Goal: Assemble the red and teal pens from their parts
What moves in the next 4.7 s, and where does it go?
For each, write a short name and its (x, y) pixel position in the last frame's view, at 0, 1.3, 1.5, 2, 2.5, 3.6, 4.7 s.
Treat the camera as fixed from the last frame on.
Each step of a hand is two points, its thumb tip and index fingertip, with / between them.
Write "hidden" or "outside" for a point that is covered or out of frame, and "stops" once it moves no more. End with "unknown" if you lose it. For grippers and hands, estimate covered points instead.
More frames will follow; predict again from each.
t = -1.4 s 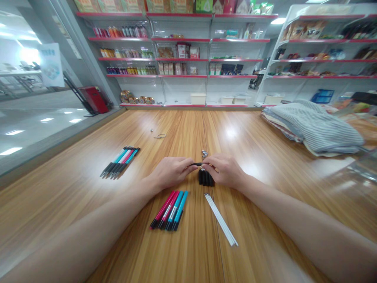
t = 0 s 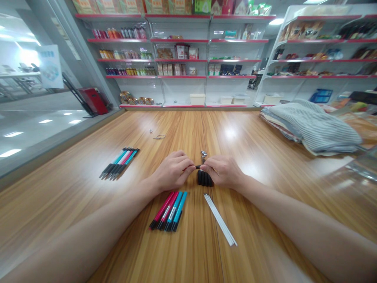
red pen with black grip: (193, 167) (190, 161) (191, 158) (190, 159) (192, 156) (192, 156) (185, 158)
left hand: (193, 170)/(192, 170) (184, 155)/(180, 168) (184, 156)/(182, 165) (183, 154)/(181, 160) (181, 154)/(182, 153) (182, 155)/(185, 154) (179, 155)/(176, 150)
right hand: (203, 168)/(208, 171) (212, 162)/(221, 169) (211, 159)/(220, 168) (210, 163)/(220, 169) (212, 155)/(221, 167) (210, 155)/(218, 165) (200, 170)/(206, 170)

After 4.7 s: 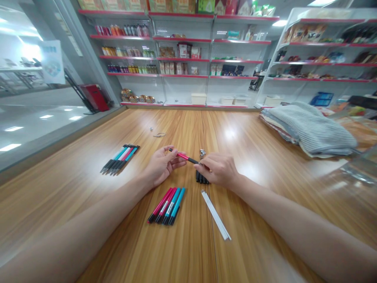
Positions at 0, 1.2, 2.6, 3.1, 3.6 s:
red pen with black grip: (183, 156) (173, 164) (115, 140) (110, 149) (106, 157)
left hand: (178, 154)/(174, 149) (175, 150)/(173, 145) (127, 142)/(127, 141) unknown
right hand: (197, 169)/(203, 169) (203, 163)/(205, 166) (213, 160)/(215, 166) (212, 155)/(214, 162) (210, 157)/(212, 163)

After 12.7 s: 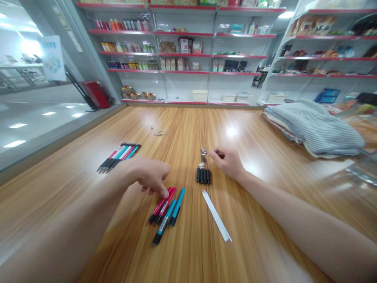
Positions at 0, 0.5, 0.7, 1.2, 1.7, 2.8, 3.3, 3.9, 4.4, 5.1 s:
red pen barrel: (160, 204) (163, 175) (179, 165) (184, 160) (180, 150) (187, 158) (189, 160) stops
left hand: (167, 198)/(152, 194) (174, 171)/(168, 172) (188, 161)/(185, 162) (189, 159)/(192, 157) (181, 146)/(178, 139) (193, 158)/(197, 155) (196, 161)/(199, 160) (197, 163)/(201, 161) stops
right hand: (211, 152)/(212, 159) (210, 157)/(209, 157) (208, 161)/(206, 160) (206, 164)/(204, 164) (205, 164)/(202, 164) stops

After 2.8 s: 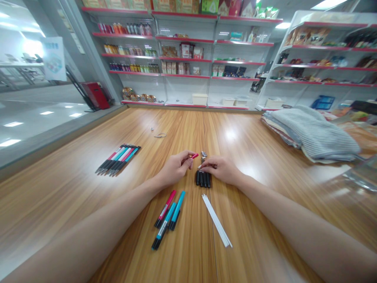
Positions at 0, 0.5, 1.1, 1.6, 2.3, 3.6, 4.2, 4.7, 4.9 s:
left hand: (194, 161)/(197, 158) (196, 164)/(200, 163) (197, 166)/(201, 164) (197, 166)/(202, 165) (197, 166)/(201, 165) (200, 168)/(189, 173) (199, 165)/(195, 171) (200, 167)/(196, 172) (199, 167)/(199, 170)

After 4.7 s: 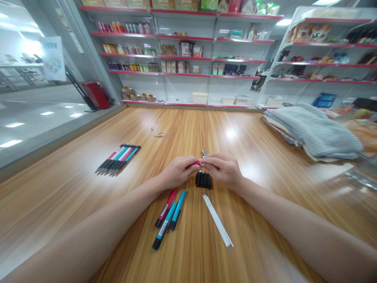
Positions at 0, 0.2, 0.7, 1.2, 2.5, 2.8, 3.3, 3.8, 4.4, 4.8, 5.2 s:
white ink refill: (219, 220) (219, 220) (219, 220) (216, 225) (214, 155) (212, 156) (210, 166) (210, 165) (211, 164) (210, 167) (209, 167)
white ink refill: hidden hidden hidden (218, 229) (214, 218) stops
white ink refill: hidden hidden hidden (211, 224) (200, 236) stops
white ink refill: hidden hidden hidden (210, 224) (198, 237) stops
left hand: (200, 166)/(197, 171) (200, 166)/(199, 170) (200, 164)/(198, 169) (199, 165)/(200, 167) (199, 165)/(203, 163) (200, 165)/(200, 166) (198, 170)/(203, 166) (197, 169)/(203, 163) stops
right hand: (205, 166)/(199, 162) (205, 165)/(200, 160) (212, 204)/(227, 198) (216, 218)/(219, 214) (220, 153)/(223, 154) (218, 155)/(222, 156) (205, 168)/(206, 170) (204, 168)/(205, 170) (205, 166)/(207, 170) (204, 168)/(205, 172) (203, 167)/(208, 174)

